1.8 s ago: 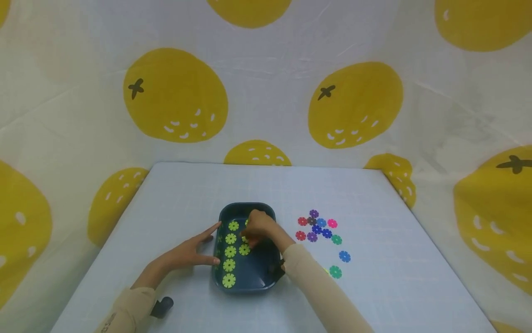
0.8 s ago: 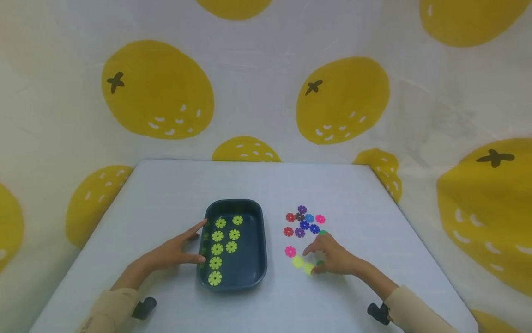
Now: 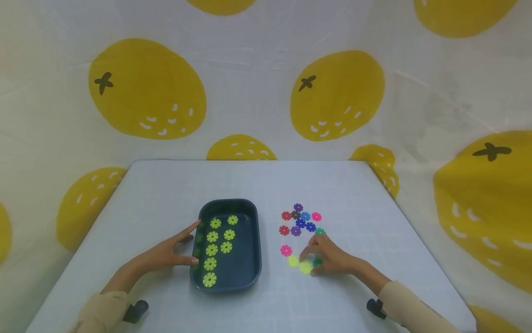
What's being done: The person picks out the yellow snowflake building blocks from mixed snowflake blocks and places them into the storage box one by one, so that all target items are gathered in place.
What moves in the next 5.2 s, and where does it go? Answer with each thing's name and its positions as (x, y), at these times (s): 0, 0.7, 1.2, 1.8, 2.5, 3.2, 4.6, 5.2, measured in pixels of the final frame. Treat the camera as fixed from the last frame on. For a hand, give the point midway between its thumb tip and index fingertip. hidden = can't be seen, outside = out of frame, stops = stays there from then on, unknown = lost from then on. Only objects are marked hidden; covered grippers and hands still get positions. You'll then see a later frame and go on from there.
yellow snowflake block: (306, 267) (309, 270) (311, 265) (310, 259) (307, 260) (304, 260) (293, 255) (292, 246)
right hand: (305, 270) (306, 272) (308, 268) (309, 261) (306, 261) (305, 262) (292, 255) (289, 245)

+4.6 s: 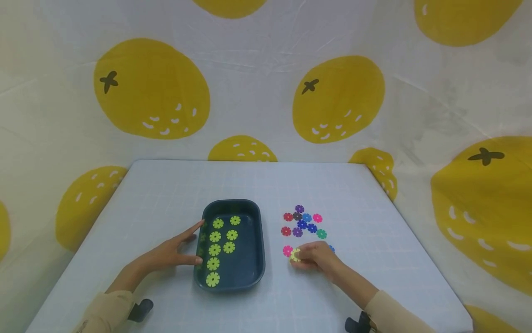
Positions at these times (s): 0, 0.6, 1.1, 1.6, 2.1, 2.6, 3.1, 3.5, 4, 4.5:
yellow snowflake block: (296, 255) (295, 246) (286, 245) (275, 244) (259, 243) (248, 245) (241, 246) (229, 246) (224, 239) (223, 252)
right hand: (295, 255) (293, 245) (283, 243) (271, 243) (255, 243) (242, 245) (234, 248) (223, 247) (219, 241) (218, 253)

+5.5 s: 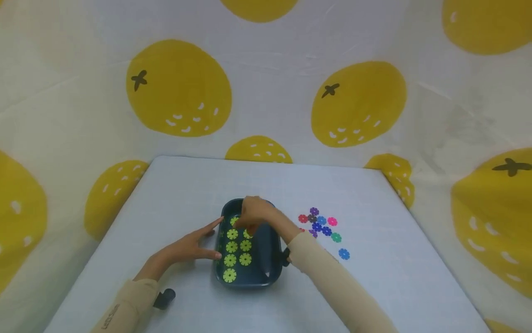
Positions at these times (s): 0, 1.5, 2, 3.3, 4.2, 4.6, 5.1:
yellow snowflake block: (311, 263) (311, 263) (316, 263) (315, 252) (297, 242) (289, 243) (284, 247)
right hand: (238, 231) (312, 265) (312, 266) (312, 252) (293, 241) (284, 242) (278, 246)

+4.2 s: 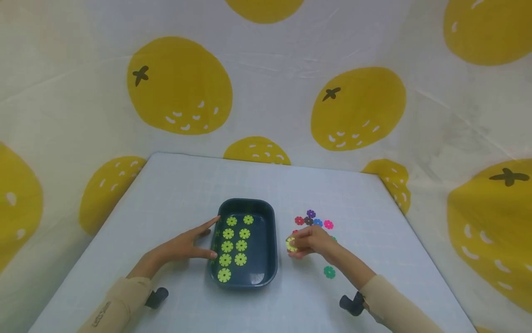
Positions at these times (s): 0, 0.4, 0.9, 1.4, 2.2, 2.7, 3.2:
yellow snowflake block: (292, 244) (284, 245) (278, 248) (270, 250) (255, 248) (246, 251) (240, 258)
right hand: (287, 242) (278, 243) (272, 247) (263, 250) (248, 251) (239, 253) (234, 259)

